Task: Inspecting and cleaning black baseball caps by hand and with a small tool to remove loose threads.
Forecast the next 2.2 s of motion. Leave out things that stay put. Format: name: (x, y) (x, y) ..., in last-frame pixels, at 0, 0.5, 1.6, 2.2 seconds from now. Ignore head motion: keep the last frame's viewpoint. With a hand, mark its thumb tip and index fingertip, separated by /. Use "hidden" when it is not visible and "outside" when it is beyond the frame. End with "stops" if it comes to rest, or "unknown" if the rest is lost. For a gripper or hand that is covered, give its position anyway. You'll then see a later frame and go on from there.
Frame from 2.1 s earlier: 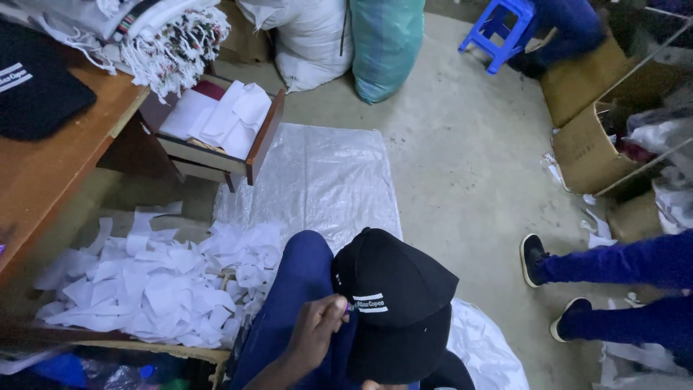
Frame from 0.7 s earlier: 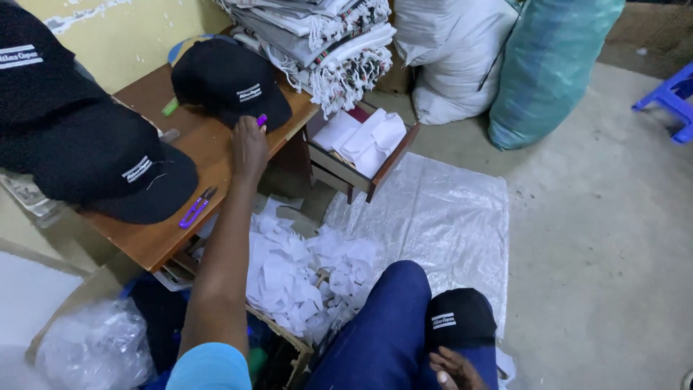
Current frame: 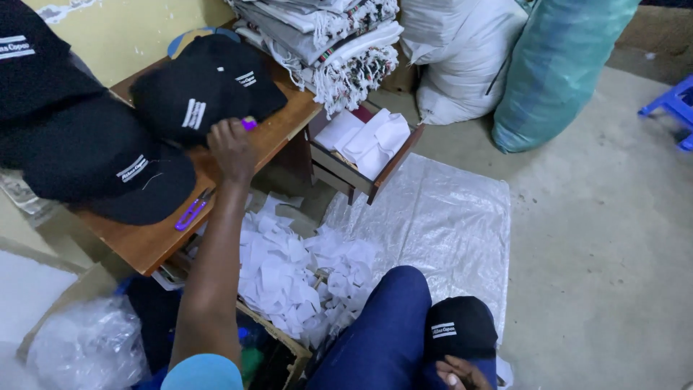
purple lighter: (248, 125) (282, 116) (422, 387) (278, 124)
black baseball cap with white logo: (191, 102) (217, 113) hidden (375, 364)
left hand: (242, 124)/(238, 122) (274, 125)/(272, 116) outside (276, 124)/(263, 110)
right hand: (450, 375)/(449, 359) (449, 373)/(450, 355) (412, 383)/(415, 358) (414, 384)/(417, 366)

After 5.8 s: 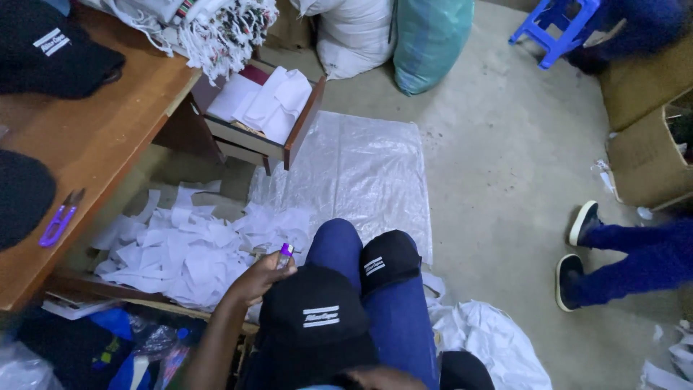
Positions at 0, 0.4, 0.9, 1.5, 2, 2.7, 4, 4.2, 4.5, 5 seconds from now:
purple lighter: (284, 256) (290, 267) (262, 255) (272, 281) (131, 115) (70, 163) hidden hidden hidden hidden
purple thread snips: (62, 218) (62, 218) (62, 218) (62, 218) (62, 218) (62, 218) (348, 291) (344, 286) (378, 325) (394, 332)
black baseball cap with white logo: (314, 320) (311, 325) (310, 306) (232, 190) (24, 82) (162, 105) stops
black baseball cap with white logo: (390, 261) (390, 261) (390, 261) (390, 261) (390, 261) (392, 261) (412, 323) (414, 318) (420, 308) (419, 306)
left hand: (294, 272)/(293, 270) (299, 282)/(300, 279) (280, 265)/(277, 260) (262, 250)/(257, 255) (135, 120)/(116, 113) (95, 243)/(58, 216) (365, 301)/(360, 298) (360, 297)/(355, 280) (387, 326)/(382, 280) (394, 338)/(402, 305)
right hand: (342, 387)/(317, 380) (359, 369)/(350, 343) (357, 331)/(347, 313) (366, 305)/(371, 282) (375, 297)/(379, 287) (375, 310)/(371, 281) (456, 334)/(436, 315) (453, 355)/(436, 322) (427, 362)/(433, 340) (451, 348)/(431, 320)

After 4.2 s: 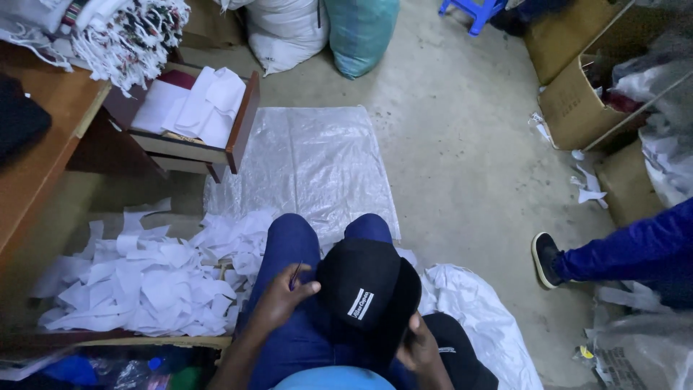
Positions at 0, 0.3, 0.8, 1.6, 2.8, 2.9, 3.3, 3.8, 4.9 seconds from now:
purple thread snips: (296, 280) (328, 309) (344, 312) (346, 310) (348, 309) (346, 309) (346, 308) (345, 307) (332, 314)
black baseball cap with white logo: (366, 295) (367, 284) (364, 282) (366, 281) (369, 280) (365, 280) (363, 281) (366, 282) (347, 295)
left hand: (315, 287)/(309, 271) (340, 309)/(329, 264) (349, 319)/(351, 284) (351, 319)/(347, 291) (353, 320)/(347, 293) (352, 318)/(346, 293) (347, 316)/(346, 293) (345, 318)/(340, 293) (328, 322)/(338, 300)
right hand: (410, 321)/(392, 294) (390, 333)/(392, 311) (404, 314)/(384, 293) (390, 336)/(385, 299) (377, 352)/(378, 302) (378, 349)/(378, 298) (383, 342)/(381, 294) (382, 349)/(372, 318) (398, 297)/(385, 280)

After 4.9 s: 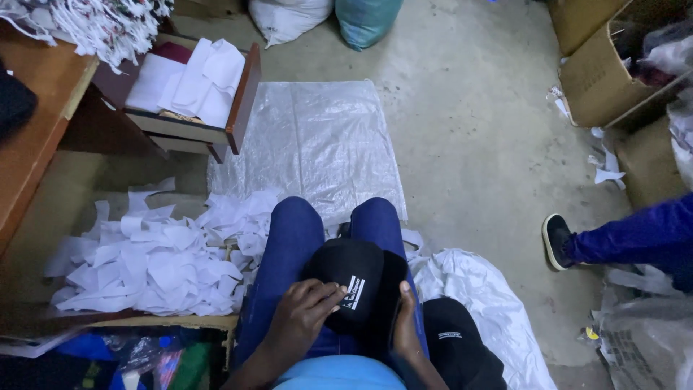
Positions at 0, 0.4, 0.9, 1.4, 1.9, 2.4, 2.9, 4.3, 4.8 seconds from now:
purple thread snips: (338, 303) (323, 296) (325, 294) (323, 293) (318, 295) (317, 289) (334, 301) stops
right hand: (406, 285)/(392, 267) (401, 284)/(392, 272) (398, 283)/(383, 271) (396, 283)/(380, 271) (398, 281)/(383, 270) (399, 281)/(381, 271) (404, 273)/(391, 261) (395, 274)/(376, 263) (401, 274)/(385, 260)

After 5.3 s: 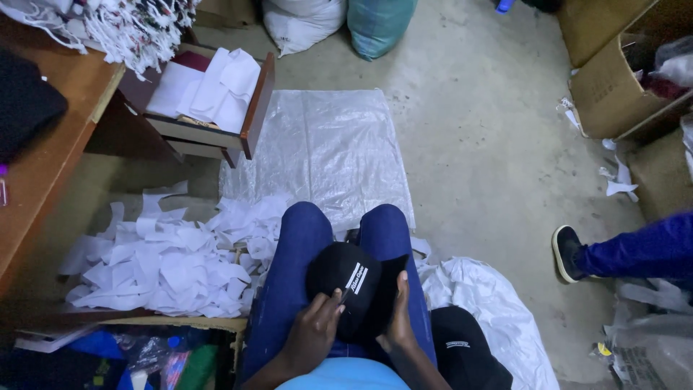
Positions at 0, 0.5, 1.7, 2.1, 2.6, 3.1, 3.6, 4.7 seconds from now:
purple thread snips: hidden hidden hidden hidden hidden (131, 232) (317, 275) (337, 281)
black baseball cap with white logo: (355, 285) (355, 285) (352, 262) (349, 246) outside hidden hidden hidden
black baseball cap with white logo: (466, 348) (466, 348) (466, 348) (466, 348) (466, 348) (466, 348) (473, 381) (477, 355)
left hand: (338, 312)/(341, 291) (337, 312)/(339, 293) (325, 286)/(328, 257) (335, 308)/(338, 286) (19, 152)/(9, 124) (147, 225)/(150, 221) (329, 277)/(333, 276) (348, 287)/(356, 291)
right hand: (409, 284)/(397, 271) (410, 282)/(390, 268) (372, 299)/(366, 268) (357, 288)/(353, 256) (360, 293)/(353, 270) (401, 321)/(394, 320) (499, 376)/outside (491, 354)/(522, 379)

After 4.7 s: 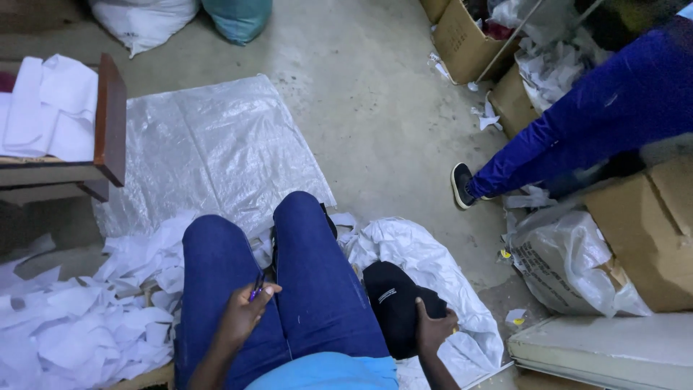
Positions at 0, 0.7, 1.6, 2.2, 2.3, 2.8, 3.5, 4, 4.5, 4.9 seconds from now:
purple thread snips: (257, 287) (265, 295) (265, 265) (241, 279) (257, 313) (236, 308) (246, 314) (273, 323) (298, 331) hidden
black baseball cap with white logo: (401, 307) (409, 309) (331, 294) (287, 290) (279, 290) (221, 280) (254, 278) (214, 319) (271, 290) (275, 275)
left hand: (269, 290)/(279, 290) (277, 296)/(287, 298) (276, 258)/(285, 237) (260, 272)/(262, 253) (287, 317)/(289, 284) (256, 287)/(254, 275) (256, 291)/(255, 279) (252, 286)/(251, 273) (325, 315)/(313, 291) (255, 273)/(231, 246)
right hand: (418, 299)/(447, 309) (406, 313)/(410, 319) (309, 232)/(290, 226) (344, 263)/(343, 238) (360, 261)/(353, 250) (345, 275)/(331, 272) (316, 255)/(314, 254) (328, 285)/(319, 259) (351, 271)/(318, 252) (342, 284)/(317, 266)

